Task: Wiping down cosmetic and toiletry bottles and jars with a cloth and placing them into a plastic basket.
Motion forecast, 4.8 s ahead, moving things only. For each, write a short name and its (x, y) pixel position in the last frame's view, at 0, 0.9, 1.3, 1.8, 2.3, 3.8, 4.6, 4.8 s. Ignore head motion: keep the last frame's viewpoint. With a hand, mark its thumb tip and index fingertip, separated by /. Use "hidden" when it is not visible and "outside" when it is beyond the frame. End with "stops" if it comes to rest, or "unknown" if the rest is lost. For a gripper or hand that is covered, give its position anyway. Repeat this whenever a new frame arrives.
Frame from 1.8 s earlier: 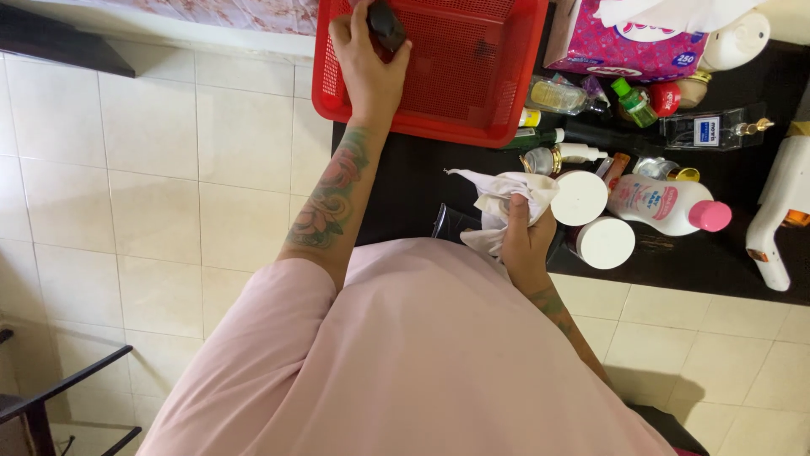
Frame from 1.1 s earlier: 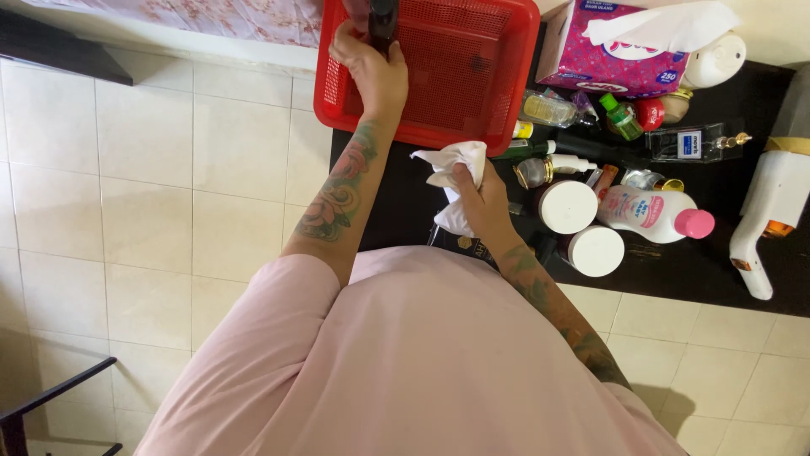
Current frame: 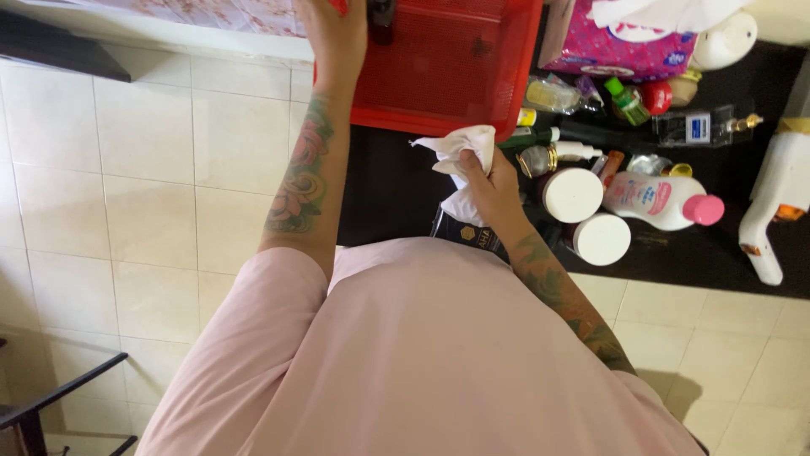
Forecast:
white cloth: (461, 162) (608, 188) (567, 192) (598, 166) (506, 184) (601, 151) (548, 173) (629, 131)
black tube with gold cap: (467, 234) (502, 222) (538, 151) (537, 149) (566, 157) (576, 161) (555, 128) (569, 183)
left hand: outside (484, 235)/(515, 210) (521, 181)/(560, 169) (524, 119)/(537, 95) (541, 191)/(558, 116) (547, 157)/(559, 126) (520, 137)/(536, 122) (543, 171)/(554, 147)
right hand: (467, 153)/(464, 145) (630, 179)/(623, 170) (528, 217)/(555, 184) (576, 187)/(601, 155) (504, 207)/(523, 205) (599, 159)/(621, 141) (539, 177)/(566, 145) (611, 130)/(634, 110)

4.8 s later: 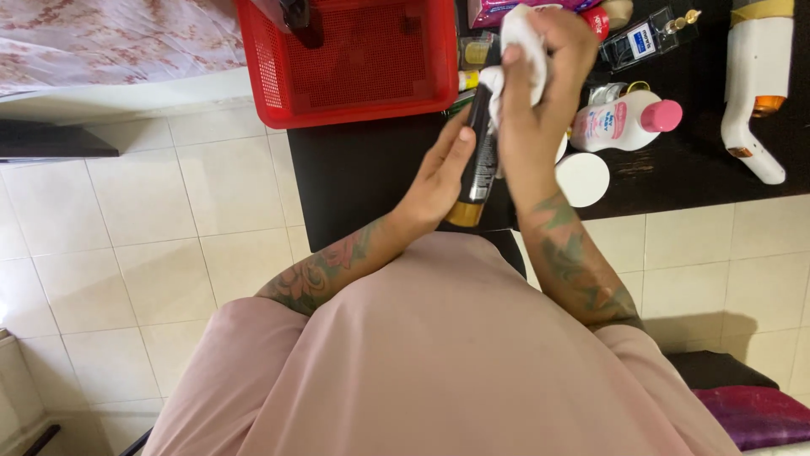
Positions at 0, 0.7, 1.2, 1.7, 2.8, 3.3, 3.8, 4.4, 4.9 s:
white cloth: (521, 61) (436, 135) (441, 124) (514, 77) (463, 158) (471, 159) (490, 164) (480, 173) (419, 169)
black tube with gold cap: (483, 133) (431, 84) (430, 77) (460, 137) (251, 32) (282, 35) hidden hidden hidden
left hand: (462, 129)/(476, 103) (408, 92)/(428, 71) (410, 92)/(402, 56) (462, 143)/(478, 123) (277, 30)/(252, 16) (280, 19)/(269, 24) (329, 76)/(319, 85) (418, 179)/(422, 166) (422, 190)/(430, 175)
right hand: (505, 66)/(518, 37) (434, 153)/(439, 109) (440, 141)/(453, 91) (498, 65)/(505, 42) (485, 123)/(466, 115) (495, 127)/(476, 123) (513, 136)/(498, 132) (496, 148)/(483, 147) (415, 189)/(414, 164)

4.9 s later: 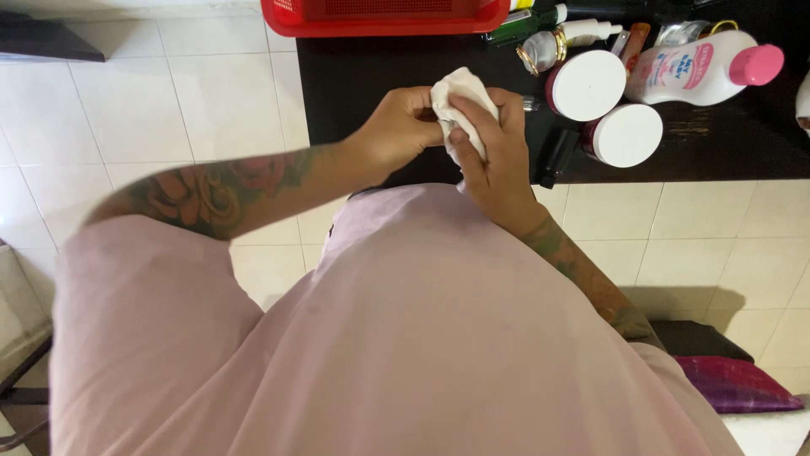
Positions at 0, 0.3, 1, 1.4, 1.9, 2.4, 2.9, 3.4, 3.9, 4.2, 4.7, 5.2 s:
white cloth: (462, 108) (494, 105) (486, 103) (523, 125) (554, 156) (664, 154) (756, 55) (688, 67) (727, 38) (728, 64) (682, 86) (664, 90)
red jar with white lid: (586, 86) (586, 86) (586, 86) (586, 86) (586, 86) (623, 82) (665, 116) (592, 94) (627, 98) (608, 57) (590, 36) (648, 72)
left hand: (458, 134)/(468, 116) (475, 122)/(478, 100) (467, 119)/(487, 104) outside outside (596, 111)/(663, 47) (655, 130)/(660, 67) (602, 92)/(576, 44) (619, 99)/(612, 35) (584, 37)/(601, 21) (587, 38)/(601, 33) (633, 121)/(649, 61)
right hand: (454, 132)/(456, 101) (491, 126)/(498, 91) (481, 112)/(491, 79) (520, 117)/(532, 96) (549, 153)/(558, 135) (668, 144)/(679, 122) (758, 86)/(768, 34) (664, 99)/(686, 45) (705, 71)/(713, 25) (685, 96)/(736, 30) (659, 123)/(687, 68) (640, 112)/(663, 67)

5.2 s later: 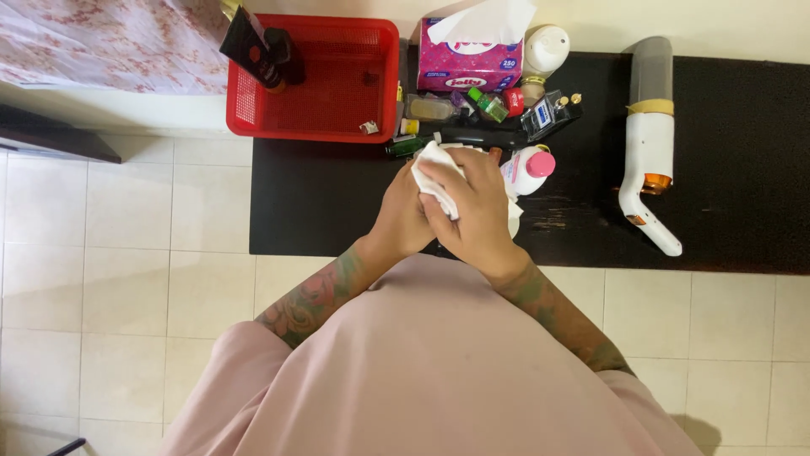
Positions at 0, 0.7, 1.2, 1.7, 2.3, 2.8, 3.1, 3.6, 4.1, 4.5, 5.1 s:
white cloth: (438, 177) (487, 162) (484, 135) (460, 171) (439, 194) (475, 189) (458, 205) (457, 212) (449, 220) (438, 213) (430, 217)
red jar with white lid: (449, 171) (446, 165) (450, 183) (425, 132) (422, 149) (446, 174) (445, 165) (432, 159) (365, 118) (337, 78) (331, 72)
left hand: (455, 205)/(445, 164) (436, 162)/(427, 110) (451, 179)/(441, 134) (398, 123)/(421, 109) (390, 127)/(440, 127) (417, 157)/(459, 134) (396, 147)/(460, 139) (391, 123)/(445, 139) (340, 100)/(354, 94) (325, 65)/(319, 65) (354, 97)/(318, 65)
right hand: (431, 193)/(429, 162) (449, 178)/(467, 131) (462, 148)/(460, 129) (453, 192)/(437, 176) (435, 202)/(426, 186) (454, 190)/(469, 160) (506, 162)/(489, 127) (484, 155)/(472, 138) (455, 191)/(442, 190) (440, 186)/(432, 181) (431, 190)/(431, 184)

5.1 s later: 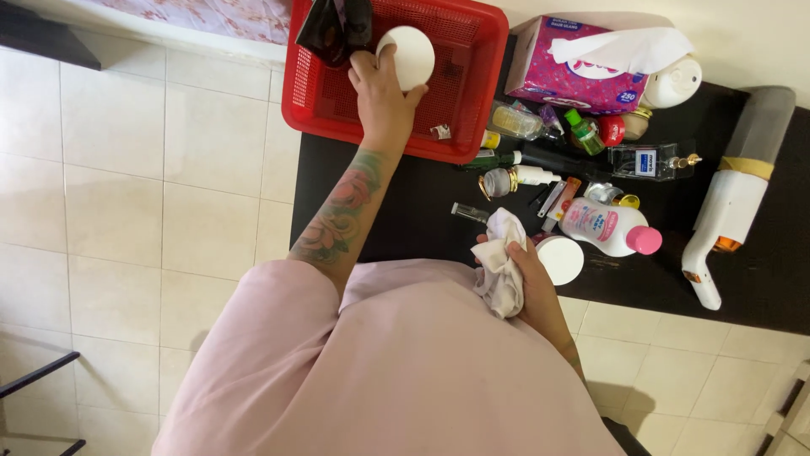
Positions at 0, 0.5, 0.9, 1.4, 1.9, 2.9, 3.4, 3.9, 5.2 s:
white cloth: (500, 263) (559, 287) (571, 250) (580, 280) (643, 270) (592, 244) (593, 253) (573, 256) (604, 213)
red jar with white lid: (557, 260) (557, 260) (556, 248) (554, 271) (573, 277) (580, 290) (564, 277) (558, 277) (576, 266)
left hand: (422, 92)/(390, 48) (428, 90)/(417, 67) (523, 260)/(529, 244) (567, 259)/(563, 242) (572, 316)/(578, 222) (559, 308)/(587, 250) (549, 298)/(572, 249) (547, 297)/(565, 246) (564, 237)/(579, 235)
right hand: (513, 242)/(501, 223) (572, 274)/(574, 253) (531, 257)/(587, 240) (547, 293)/(595, 262) (651, 299)/(642, 241) (598, 250)/(578, 217) (588, 262)/(596, 231) (555, 269)/(579, 242) (591, 221)/(579, 200)

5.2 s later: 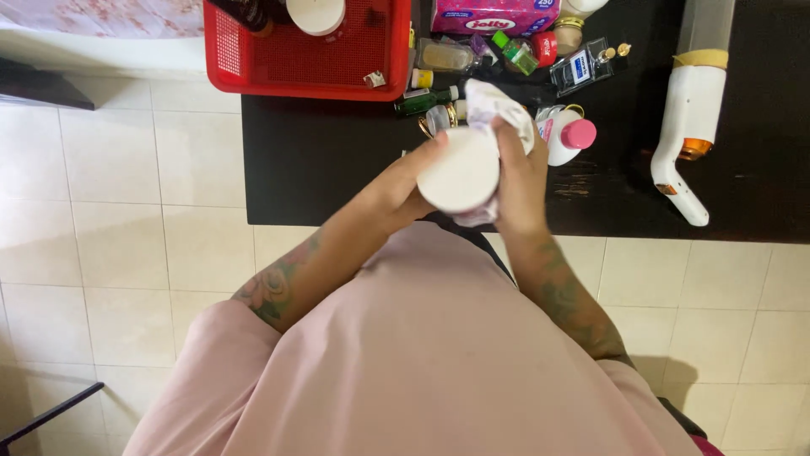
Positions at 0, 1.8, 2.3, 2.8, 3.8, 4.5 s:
white cloth: (500, 120) (450, 195) (521, 235) (468, 181) (411, 92) (462, 28)
red jar with white lid: (458, 170) (353, 39) hidden hidden outside outside
small black bottle: hidden hidden (461, 208) (448, 166) (418, 66) hidden
left hand: (446, 144)/(481, 150) (392, 62)/(352, 9) unknown
right hand: (485, 129)/(476, 114) (446, 183)/(447, 170) (524, 220)/(529, 211) (451, 195)/(484, 169) (414, 119)/(425, 77) (454, 67)/(483, 17)

